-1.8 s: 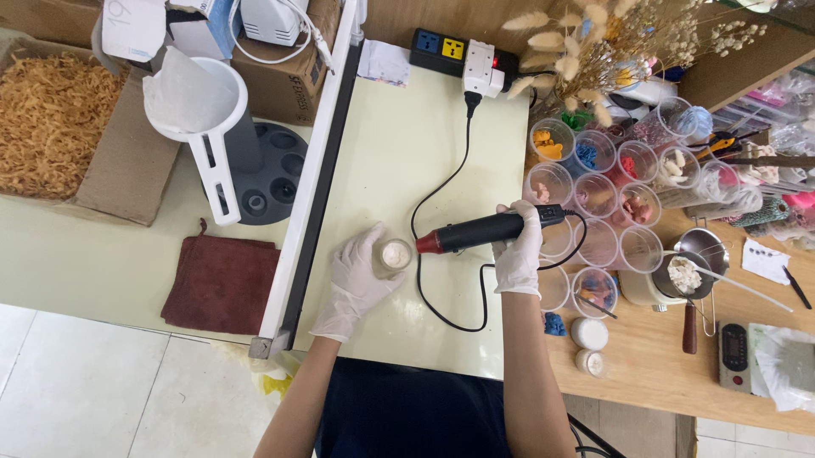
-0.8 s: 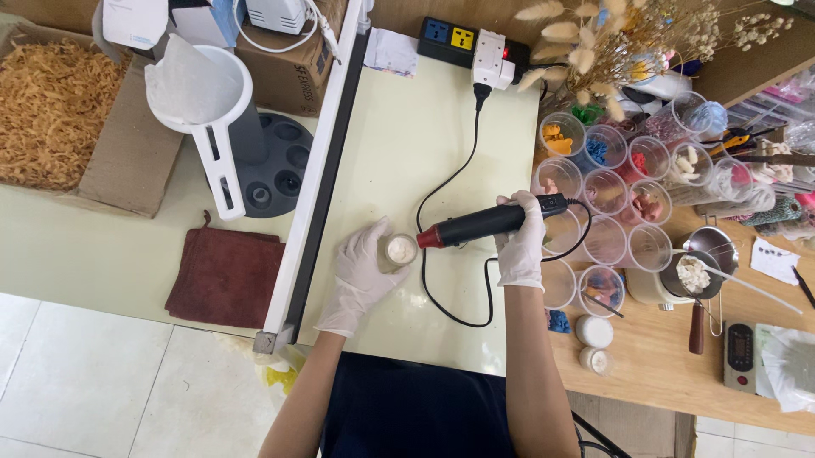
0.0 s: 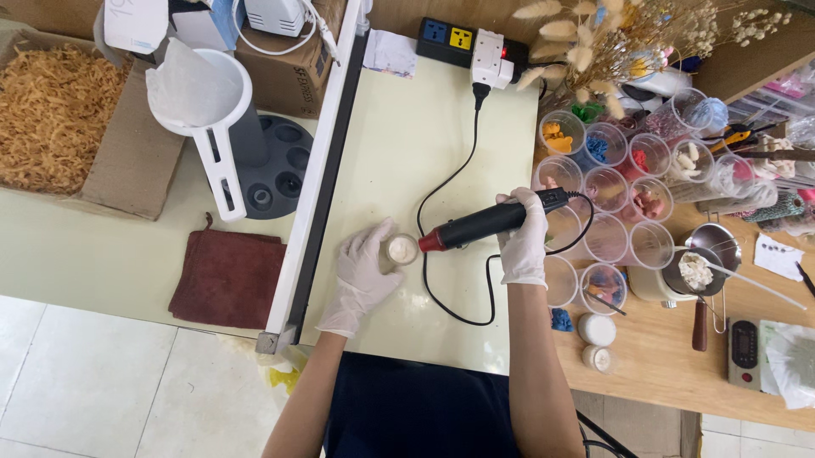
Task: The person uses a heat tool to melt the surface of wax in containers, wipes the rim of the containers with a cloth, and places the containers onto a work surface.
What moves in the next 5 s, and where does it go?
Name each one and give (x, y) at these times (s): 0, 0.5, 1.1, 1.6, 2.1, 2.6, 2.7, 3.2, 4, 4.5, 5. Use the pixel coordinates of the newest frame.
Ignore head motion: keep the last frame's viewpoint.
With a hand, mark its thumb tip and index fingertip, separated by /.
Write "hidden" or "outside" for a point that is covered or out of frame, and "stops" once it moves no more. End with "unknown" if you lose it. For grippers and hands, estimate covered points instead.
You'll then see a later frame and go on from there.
left hand: (398, 271)/(389, 222) (408, 266)/(389, 217) (407, 268)/(389, 218) (409, 273)/(388, 222) (414, 277)/(389, 224) (410, 277)/(393, 225) stops

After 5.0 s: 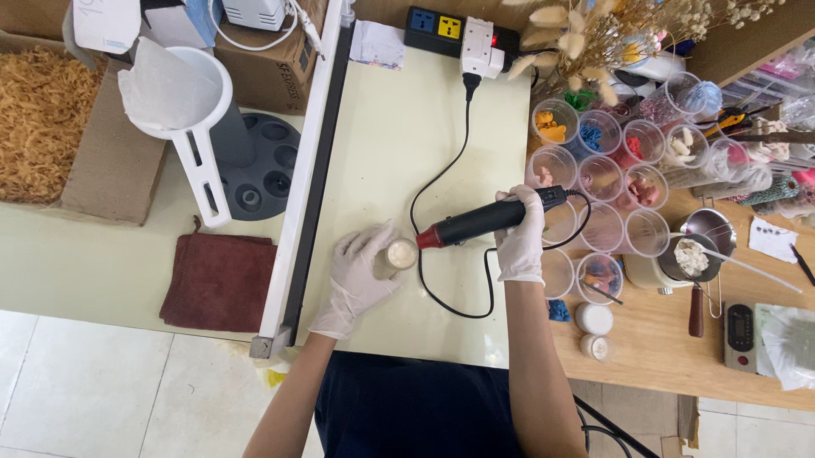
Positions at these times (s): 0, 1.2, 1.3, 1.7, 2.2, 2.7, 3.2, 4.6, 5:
black heat gun with red nozzle: (489, 218) (463, 221) (465, 219) (469, 219) (462, 222) (461, 221) (455, 222) (474, 218) (479, 216)
right hand: (522, 191)/(516, 192) (465, 204)/(477, 193) (470, 203)/(479, 192) (478, 199)/(488, 189) (472, 200)/(480, 192) (471, 200)/(479, 191) (459, 202)/(468, 193) (489, 193)/(522, 164) (492, 193)/(528, 161)

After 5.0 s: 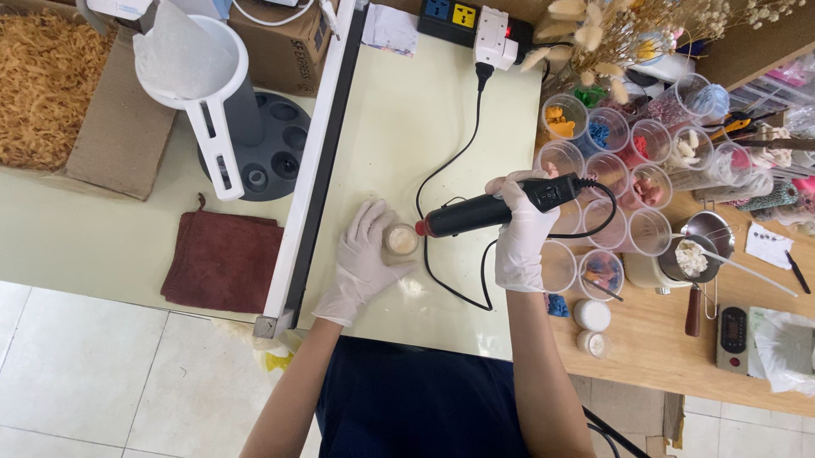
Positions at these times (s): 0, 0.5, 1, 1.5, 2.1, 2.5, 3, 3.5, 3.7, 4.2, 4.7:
black heat gun with red nozzle: (492, 209) (489, 211) (487, 212) (488, 210) (487, 216) (496, 218) (473, 209) stops
right hand: (505, 186)/(542, 156) (500, 188)/(524, 165) (501, 188)/(513, 178) (505, 192)/(524, 172) (541, 176)/(512, 187) (565, 165)/(519, 186) (498, 140)/(481, 178) (498, 156)/(507, 169) (467, 187)/(470, 180) (413, 220)/(411, 214) (390, 239)/(387, 236)

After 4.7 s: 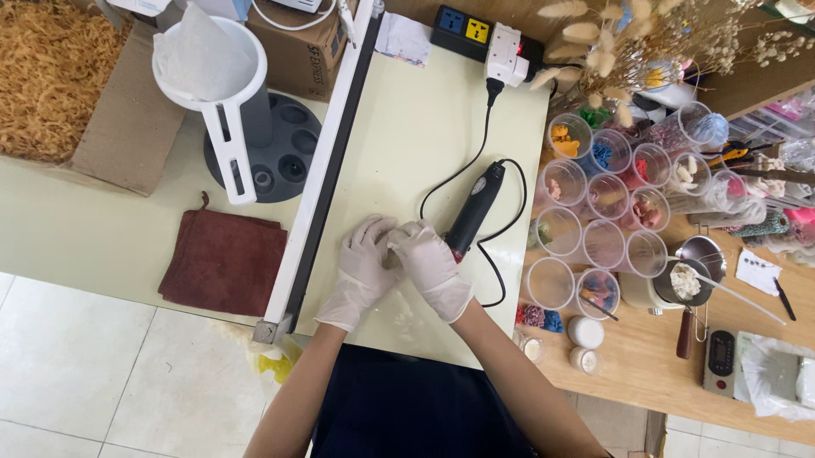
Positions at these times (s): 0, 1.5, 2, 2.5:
small glass jar of wax: (396, 253) (407, 248) (420, 249) (413, 250)
right hand: (400, 247)/(398, 243) (420, 248)/(414, 228) (411, 275)/(404, 263) (413, 266)/(427, 232)

